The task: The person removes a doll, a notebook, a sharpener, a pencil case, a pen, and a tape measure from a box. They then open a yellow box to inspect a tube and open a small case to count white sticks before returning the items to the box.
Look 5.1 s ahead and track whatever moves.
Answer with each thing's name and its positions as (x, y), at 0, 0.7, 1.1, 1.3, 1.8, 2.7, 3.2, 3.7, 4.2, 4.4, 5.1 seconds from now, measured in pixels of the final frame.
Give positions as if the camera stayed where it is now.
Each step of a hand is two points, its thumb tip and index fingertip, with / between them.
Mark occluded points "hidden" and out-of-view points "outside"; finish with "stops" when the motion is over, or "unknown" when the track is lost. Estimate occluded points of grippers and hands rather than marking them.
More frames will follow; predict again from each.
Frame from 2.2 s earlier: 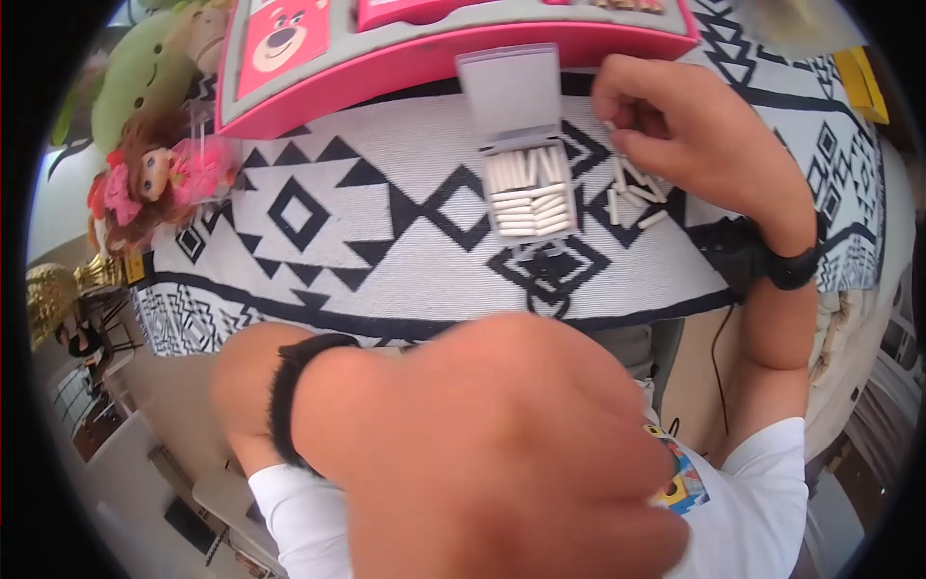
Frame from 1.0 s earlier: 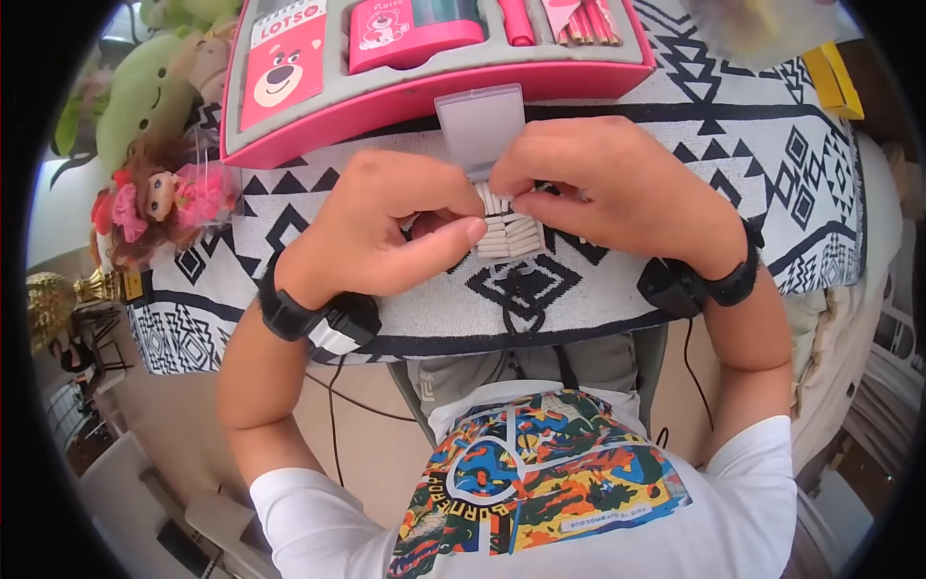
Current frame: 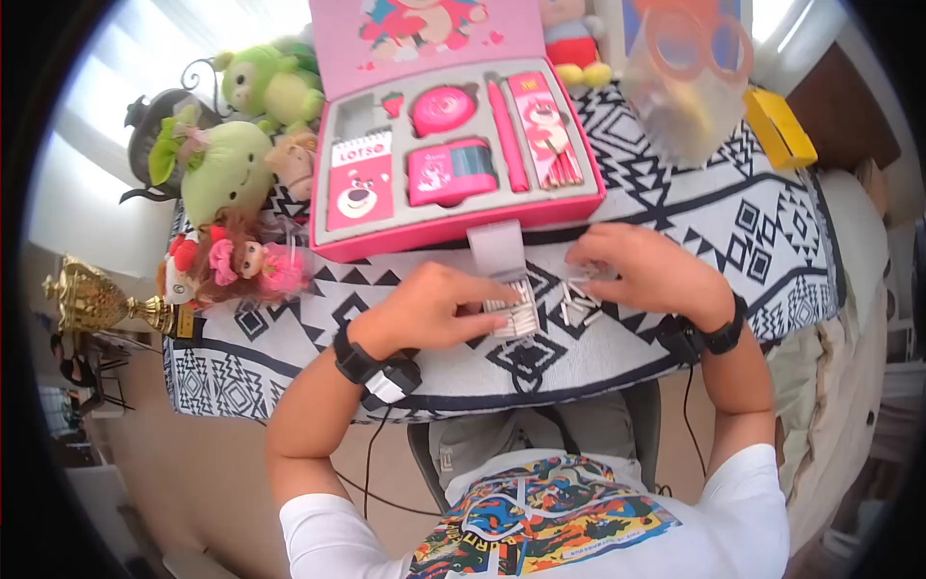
small white stick: hidden hidden hidden hidden (598, 266) (582, 278) (580, 275) (590, 276) stops
left hand: (497, 324)/(514, 297) (499, 321)/(514, 299) (496, 315)/(510, 299) (496, 316)/(510, 300) (496, 323)/(514, 301) (501, 316)/(515, 293) (497, 320)/(517, 299) (494, 337)/(513, 308) (493, 346)/(514, 315) (492, 343)/(512, 314) (493, 328)/(509, 311)
right hand: (593, 288)/(579, 261) (592, 284)/(580, 267) (589, 283)/(583, 274) (588, 283)/(578, 269) (613, 275)/(603, 254) (598, 278)/(594, 269) (593, 279)/(588, 267) (601, 280)/(599, 266) stops

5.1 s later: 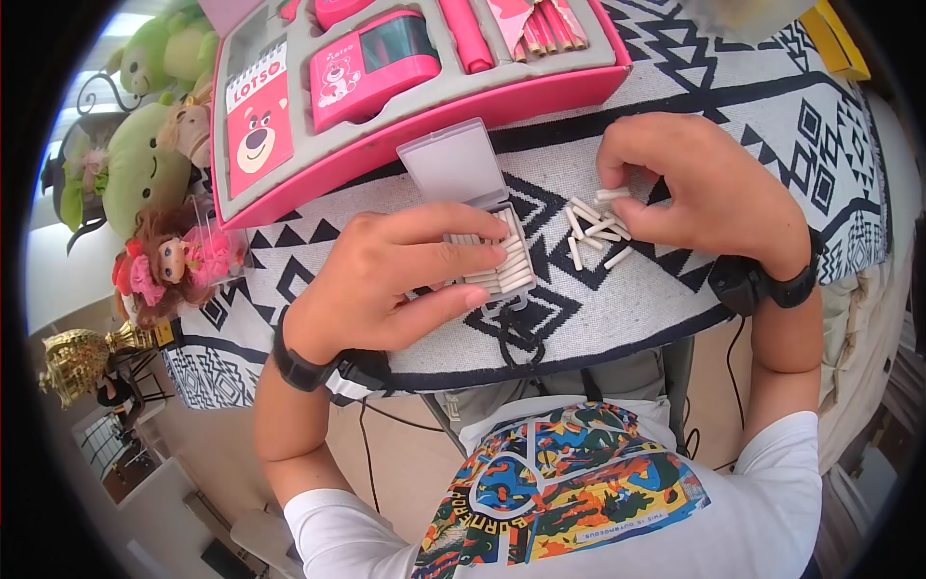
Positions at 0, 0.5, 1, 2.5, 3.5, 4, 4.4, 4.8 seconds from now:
small white stick: (613, 193) (582, 220) (527, 232) (515, 208) (502, 225) (490, 223) stops
left hand: (464, 292)/(486, 261) (464, 293)/(480, 262) (464, 292)/(474, 268) (458, 277)/(466, 254) (463, 299)/(486, 250) (456, 276)/(474, 241) (455, 279)/(470, 243) (456, 289)/(470, 249)
right hand: (630, 201)/(629, 174) (602, 227)/(591, 203) (538, 233)/(536, 219) (528, 223)/(520, 203) (529, 222)/(526, 202) (561, 199)/(554, 178) (602, 230)/(584, 192) (608, 245)/(578, 202)

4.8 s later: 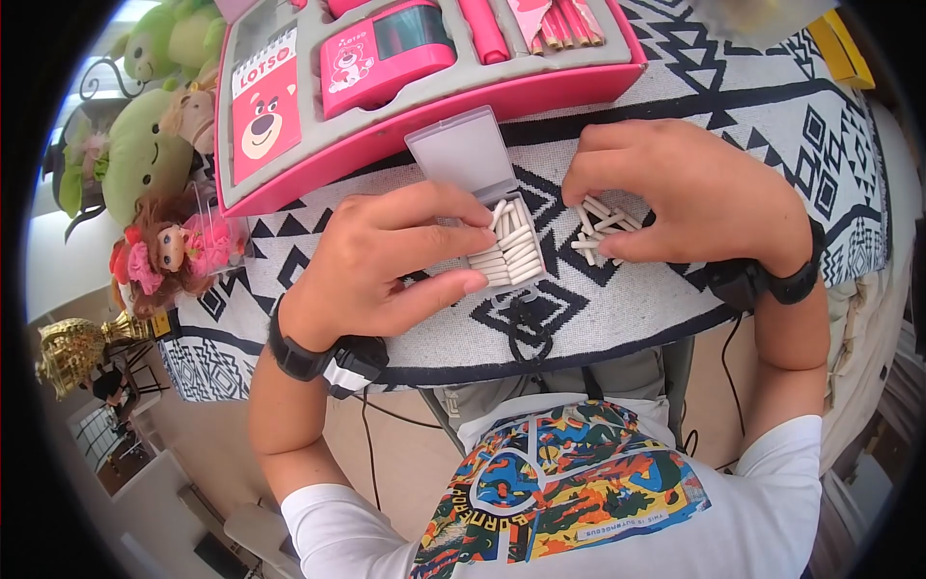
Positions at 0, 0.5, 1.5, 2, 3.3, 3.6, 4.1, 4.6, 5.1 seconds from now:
small white stick: hidden hidden hidden hidden (541, 231) (526, 231) (488, 213) (489, 223) hidden
left hand: (464, 281)/(479, 242) (467, 293)/(489, 244) (472, 315)/(490, 255) (471, 314)/(491, 252) (483, 331)/(506, 262) (495, 330)/(526, 263) (473, 263)/(488, 227) (471, 278)/(488, 241) (470, 283)/(483, 245)
right hand: (617, 242)/(589, 197) (604, 236)/(589, 204) (596, 241)/(589, 225) (597, 236)/(588, 221) (570, 231)/(570, 210) (558, 232)/(559, 208) (564, 231)/(564, 203) (561, 229)/(569, 206) (563, 223)/(570, 206)

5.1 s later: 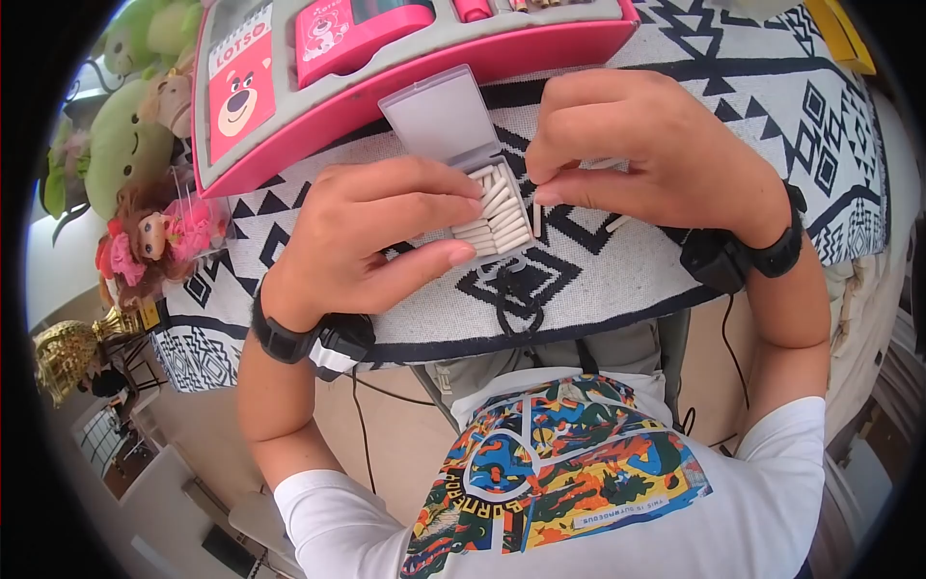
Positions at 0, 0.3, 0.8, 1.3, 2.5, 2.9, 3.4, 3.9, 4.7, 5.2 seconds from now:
small white stick: hidden (523, 177) (515, 180) (506, 189) hidden hidden hidden hidden hidden hidden
bunch of small white sticks: hidden hidden hidden hidden (606, 196) (603, 197) (597, 216) (590, 207) (557, 154) (471, 172)
left hand: (454, 252)/(467, 211) (456, 264)/(481, 208) (466, 279)/(501, 203) (471, 270)/(503, 211) (447, 251)/(445, 217) (446, 252)/(440, 221) (457, 247)/(447, 220) (447, 258)/(452, 218) (441, 256)/(444, 219) (442, 261)/(423, 227)
right hand: (552, 185)/(558, 167) (551, 178)/(557, 156) (546, 178)/(547, 158) (540, 191)/(539, 164) (642, 236)/(613, 168) (615, 224)/(597, 170) (617, 235)/(601, 201) (621, 217)/(605, 196) (565, 165)/(539, 152) (504, 176)/(480, 159)

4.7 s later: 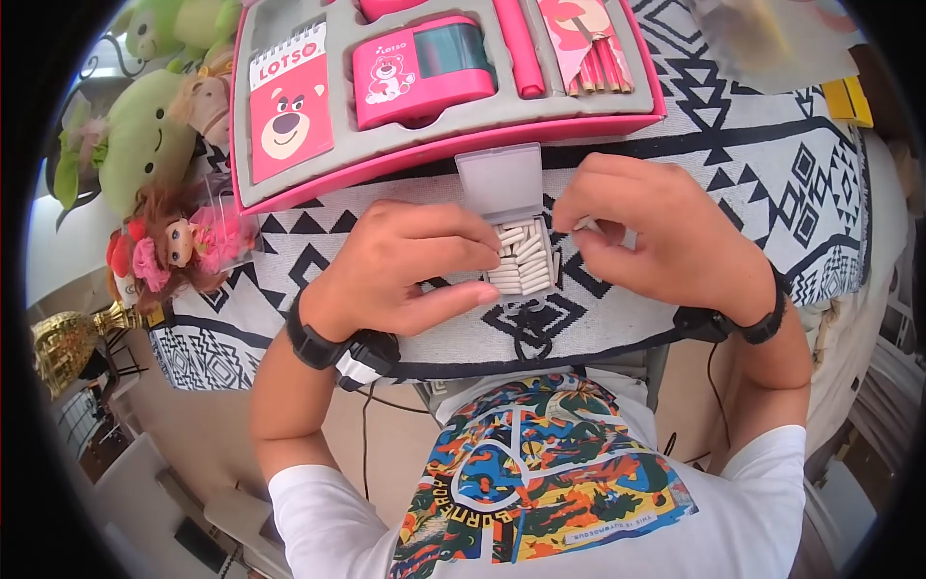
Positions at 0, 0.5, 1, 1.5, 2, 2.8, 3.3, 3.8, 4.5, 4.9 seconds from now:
bunch of small white sticks: (584, 224) (517, 234) (534, 226) (517, 233) (498, 235) (518, 246) (501, 246) (504, 247) (511, 242) (511, 242)
left hand: (479, 295)/(484, 265) (482, 301)/(468, 272) (488, 329)/(470, 291) (485, 306)/(476, 274) (480, 298)/(479, 269) (484, 289)/(482, 265) (483, 301)/(475, 276) (485, 310)/(469, 284) (479, 286)/(475, 264) (480, 282)/(466, 264)
right hand: (589, 232)/(572, 222) (542, 239)/(526, 225) (544, 232)/(539, 211) (542, 248)/(530, 229) (530, 254)/(505, 240) (536, 253)/(533, 236) (526, 266)/(521, 249) (524, 272)/(518, 242) (604, 250)/(613, 228) (612, 230)/(611, 198)

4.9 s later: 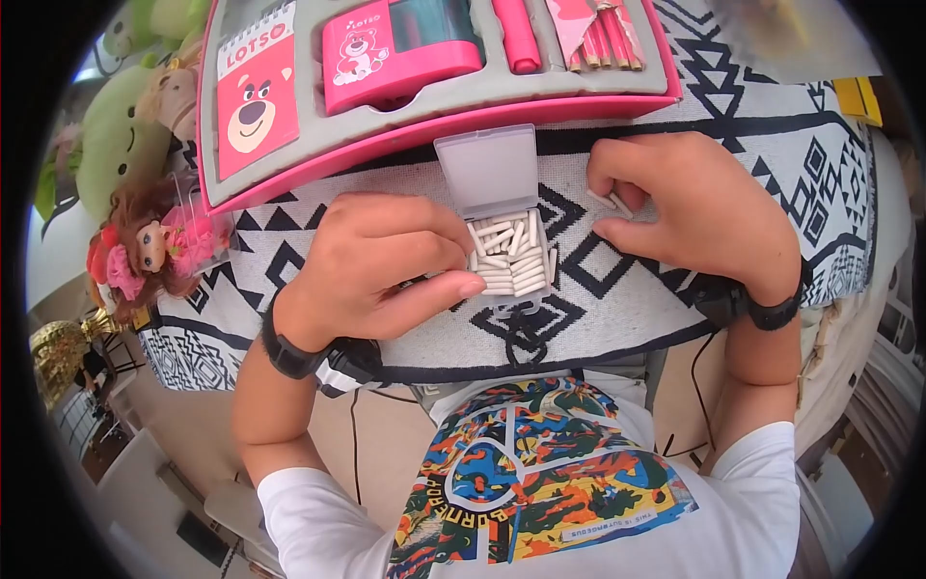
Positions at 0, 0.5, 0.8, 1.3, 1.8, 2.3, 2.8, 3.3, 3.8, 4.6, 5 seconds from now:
small clear plastic case with hinged lid: (508, 253) (508, 253) (508, 253) (508, 253) (508, 253) (508, 253) (508, 253) (508, 253) (508, 253) (490, 261) (489, 251)
few small white sticks: (612, 203) (612, 198) (612, 195) (615, 184) (628, 189) (578, 229) (515, 251) hidden hidden hidden hidden
left hand: (466, 285)/(450, 265) (465, 294)/(457, 274) (462, 295)/(446, 279) (463, 296)/(447, 280) (464, 297)/(448, 281) (465, 299)/(447, 280) (468, 299)/(450, 280) (471, 291)/(441, 278) (444, 216)/(437, 166) (424, 236)/(416, 192) (480, 317)/(469, 271)
right hand: (615, 224)/(616, 189) (614, 200)/(616, 183) (620, 197)/(620, 181) (630, 184)/(624, 167) (644, 193)/(633, 168) (600, 228)/(573, 207) (548, 268)/(535, 248) (596, 252)/(592, 240) (570, 286)/(563, 271) (541, 235)/(541, 192) (540, 289)/(527, 263)

